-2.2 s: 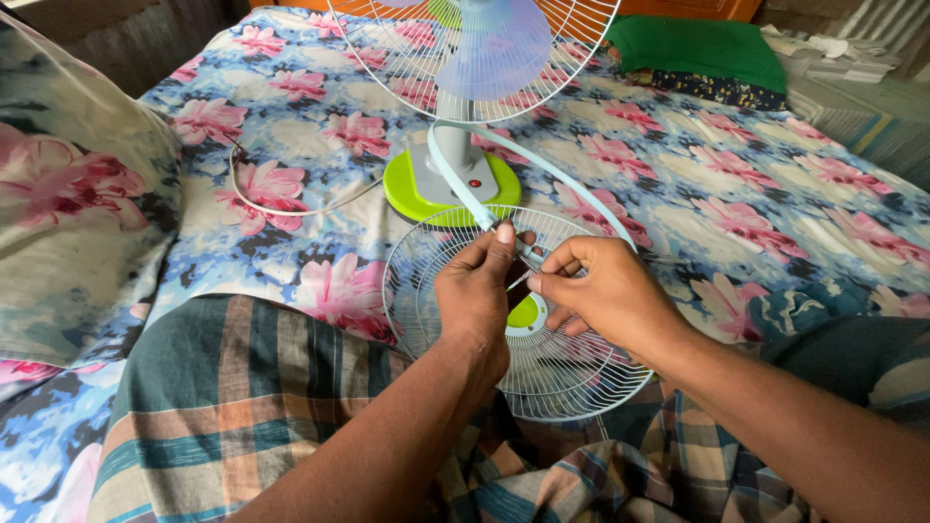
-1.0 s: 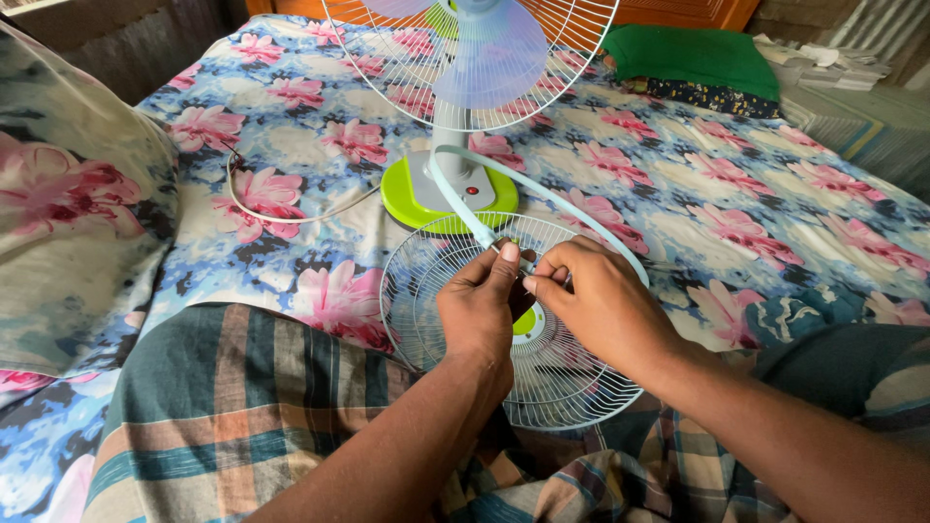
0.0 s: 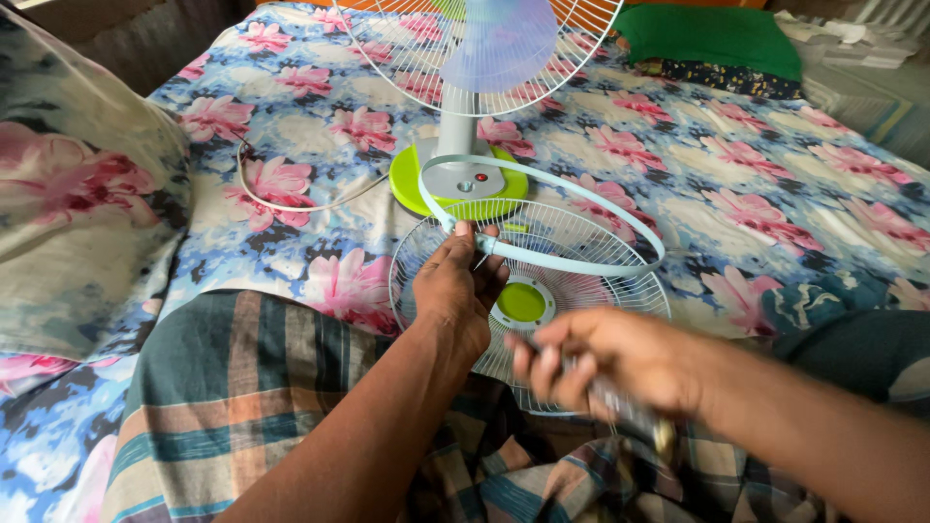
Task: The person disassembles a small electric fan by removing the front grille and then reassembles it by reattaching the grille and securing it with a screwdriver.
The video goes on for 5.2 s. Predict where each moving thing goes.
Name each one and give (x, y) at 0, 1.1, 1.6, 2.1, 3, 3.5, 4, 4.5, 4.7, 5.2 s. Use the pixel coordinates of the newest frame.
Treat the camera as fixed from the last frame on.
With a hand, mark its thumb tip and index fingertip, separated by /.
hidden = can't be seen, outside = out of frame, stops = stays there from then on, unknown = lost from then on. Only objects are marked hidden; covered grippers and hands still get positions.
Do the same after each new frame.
light blue plastic rim ring: (541, 215) (546, 209) (544, 212) (540, 211) (533, 204) (528, 198) (531, 198) (523, 223) stops
clear-handled tester screwdriver: (603, 392) (545, 288) (548, 278) (549, 277) (559, 294) (556, 292) (562, 293) (557, 284) (556, 287) (567, 252)
left hand: (462, 227)/(475, 226) (462, 216)/(483, 215) (478, 218)/(494, 222) (484, 217)/(500, 220) (486, 210)/(507, 217) (484, 205)/(500, 207) (491, 208)/(501, 203) (493, 212)/(513, 223) (489, 221)/(510, 230) (489, 224)/(487, 229)
right hand: (525, 330)/(498, 338) (548, 296)/(517, 283) (559, 283)/(539, 268) (546, 285)/(549, 299) (556, 271)/(550, 307) (559, 276)/(542, 301) (552, 285)/(545, 304) (549, 295)/(559, 301) (553, 302)/(562, 308) (562, 274)/(568, 263)

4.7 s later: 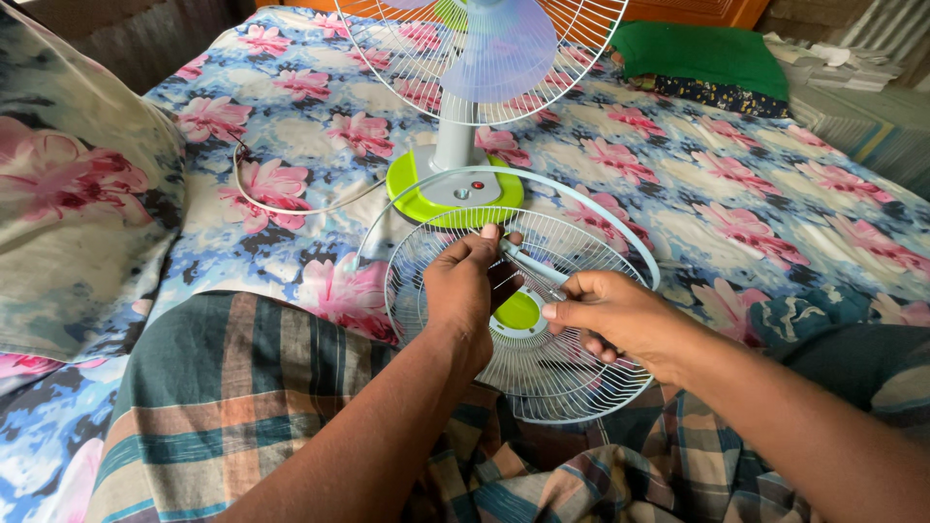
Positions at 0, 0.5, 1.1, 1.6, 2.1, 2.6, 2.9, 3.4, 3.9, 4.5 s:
light blue plastic rim ring: (514, 235) (514, 233) (518, 235) (526, 238) (524, 285) (522, 289) (524, 289) (541, 287) (561, 263) (584, 226)
clear-handled tester screwdriver: (555, 295) (565, 261) (580, 245) (545, 280) (552, 287) (558, 278) (558, 297) stops
left hand: (487, 229)/(507, 238) (487, 232)/(485, 237) (526, 241)/(530, 235) (503, 267)/(508, 265) (441, 248)/(443, 233) (358, 262)/(341, 251) (364, 232)/(354, 229) (449, 177)/(424, 184) (528, 237)/(491, 214) (542, 245)/(544, 219)
right hand: (548, 310)/(557, 316) (558, 283)/(564, 272) (564, 271)/(576, 253) (542, 302)/(565, 291) (549, 309)/(564, 308) (566, 302)/(563, 296) (565, 307)/(561, 303) (657, 411)/(655, 415) (594, 433)/(575, 417) (724, 265)/(719, 254)

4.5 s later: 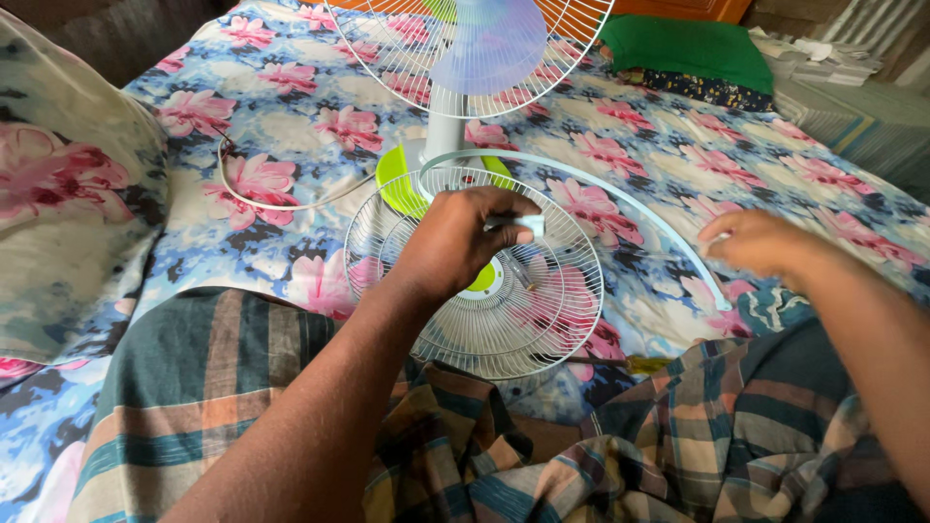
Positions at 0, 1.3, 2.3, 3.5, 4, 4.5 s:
light blue plastic rim ring: (571, 218) (532, 205) (529, 187) (526, 183) (504, 180) (500, 189)
clear-handled tester screwdriver: (539, 288) hidden (592, 158) (583, 154) (563, 169) (571, 168)
left hand: (529, 238)/(531, 212) (532, 234)/(532, 221) (479, 189)/(483, 190) (475, 180)/(473, 163) (461, 188)/(462, 182) (472, 192)/(473, 185)
right hand: (710, 256)/(705, 245) (525, 292)/(531, 273) (646, 150)/(623, 138) (634, 158)/(617, 135) (610, 184)/(595, 156) (621, 176)/(604, 153)

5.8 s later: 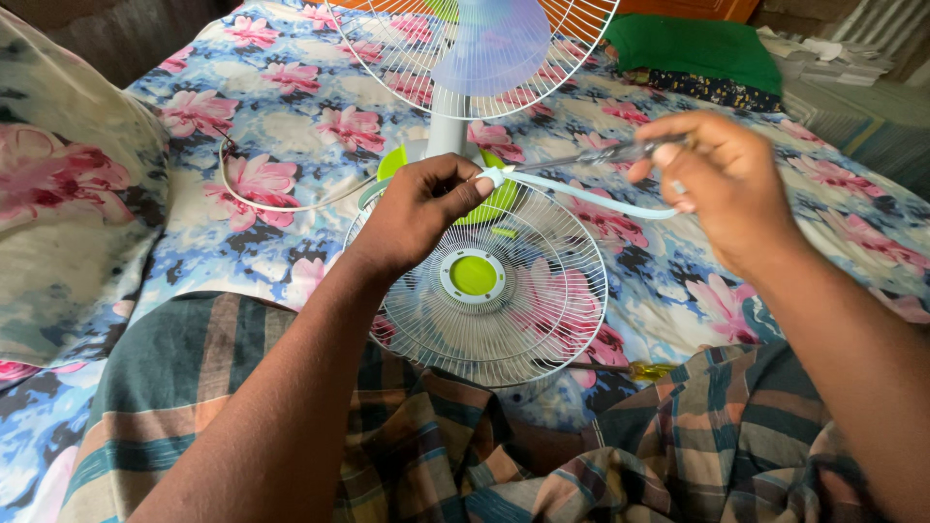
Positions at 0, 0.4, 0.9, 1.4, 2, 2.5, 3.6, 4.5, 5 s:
light blue plastic rim ring: (517, 193) (514, 203) (496, 220) (492, 220) (499, 234) (500, 224) (476, 203) (434, 154) (434, 147)
white wire fan grille with green hub: (472, 276) (472, 276) (472, 276) (472, 276) (472, 276) (472, 276) (472, 276) (476, 274) (520, 265)
clear-handled tester screwdriver: (607, 154) (596, 187) (558, 277) (560, 326) (560, 326) (560, 326) (560, 326) (626, 296) (694, 280)
left hand: (487, 185)/(482, 191) (502, 218)/(492, 225) (502, 262)/(492, 256) (499, 262)/(491, 260) (522, 308)/(526, 303) (538, 300)/(537, 295) (502, 248)/(492, 250) (398, 178)/(390, 196) (394, 172)/(391, 177)
right hand: (667, 150)/(650, 130) (638, 186)/(619, 170) (540, 309)/(531, 274) (554, 283)/(546, 266) (554, 313)/(547, 305) (562, 300)/(560, 281) (649, 207)/(640, 205) (591, 285)/(601, 281) (649, 256)/(653, 258)

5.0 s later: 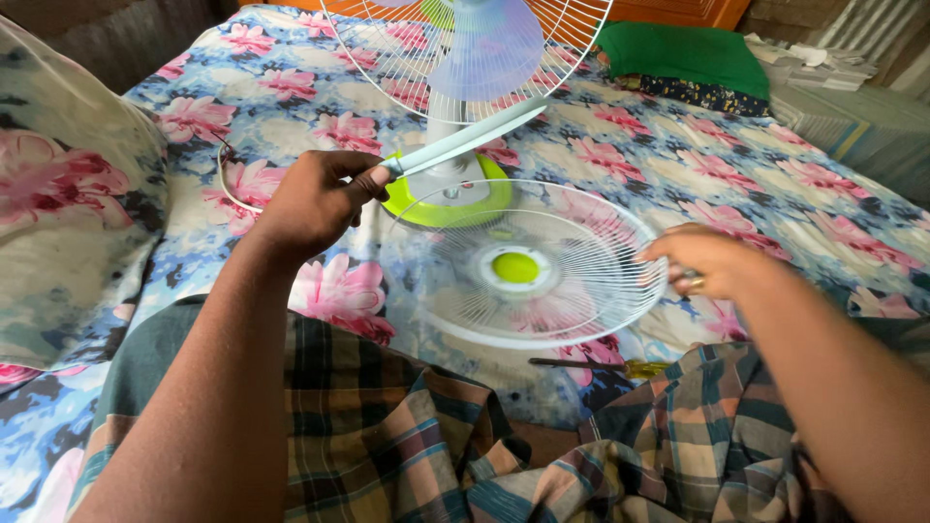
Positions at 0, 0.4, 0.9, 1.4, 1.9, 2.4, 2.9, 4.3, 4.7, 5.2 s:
light blue plastic rim ring: (429, 153) (434, 156) (416, 197) (434, 228) (431, 229) (431, 233) (439, 209) (425, 223) (408, 219) (413, 222)
white wire fan grille with green hub: (516, 267) (629, 205) (681, 167) (633, 191) (633, 191) (633, 191) (650, 156) (692, 142) (669, 162) (730, 159)
clear-handled tester screwdriver: (686, 279) (752, 262) (735, 252) (675, 292) (612, 308) (520, 297) stops
left hand: (390, 177)/(387, 182) (390, 181)/(389, 186) (424, 220)/(421, 227) (472, 288)/(462, 294) (472, 286)/(465, 290) (471, 288)/(463, 293) (476, 274)/(468, 275) (467, 282)/(458, 286) (462, 289)/(441, 297) (462, 283)/(452, 289)
right hand: (642, 257)/(646, 259) (736, 228)/(734, 233) (746, 221)/(736, 216) (638, 273)/(632, 273) (579, 295)/(582, 299) (629, 240)/(625, 254) (678, 208)/(658, 208) (847, 150)/(852, 124) (822, 119)/(813, 99) (773, 220)/(762, 219)

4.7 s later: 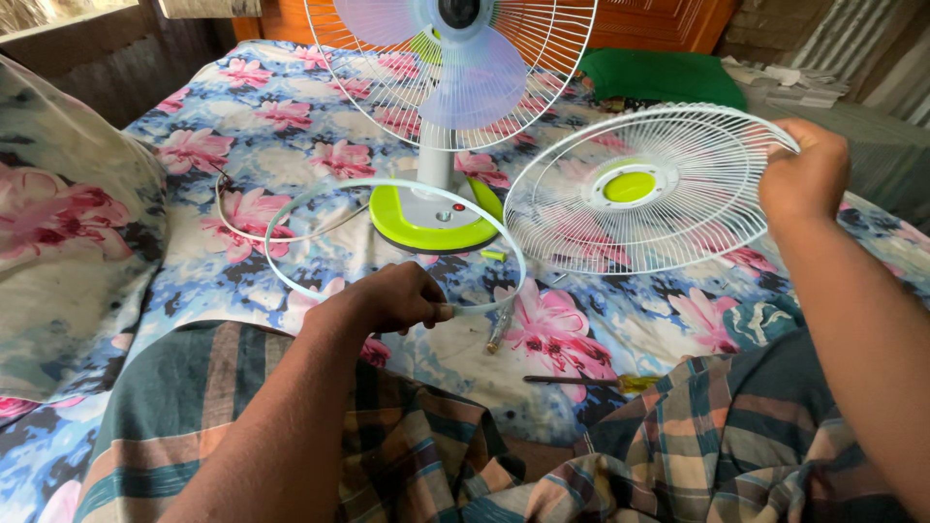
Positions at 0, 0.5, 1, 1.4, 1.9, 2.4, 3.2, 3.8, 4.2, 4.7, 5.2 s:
light blue plastic rim ring: (397, 247) (401, 250) (411, 249) (422, 251) (432, 252) (431, 254) (426, 250) (423, 252) stops
white wire fan grille with green hub: (642, 187) (705, 181) (652, 211) stops
left hand: (450, 314)/(430, 322) (450, 308)/(441, 313) (465, 309)/(460, 311) (485, 298)/(475, 298) (509, 297)/(496, 297) (508, 299)/(497, 297) (515, 295)/(501, 282) (512, 288)/(498, 272) (512, 291)/(500, 278) (511, 310)/(495, 298) (512, 308)/(497, 297)
right hand: (784, 144)/(774, 125) (752, 236)/(742, 235) (564, 293)/(555, 280) (568, 252)/(563, 253) (538, 266)/(534, 269) (534, 284)/(533, 284) (533, 282)/(531, 282) (534, 274)/(532, 274) (529, 279)/(530, 280) (525, 283)/(522, 291) (527, 283)/(530, 284)

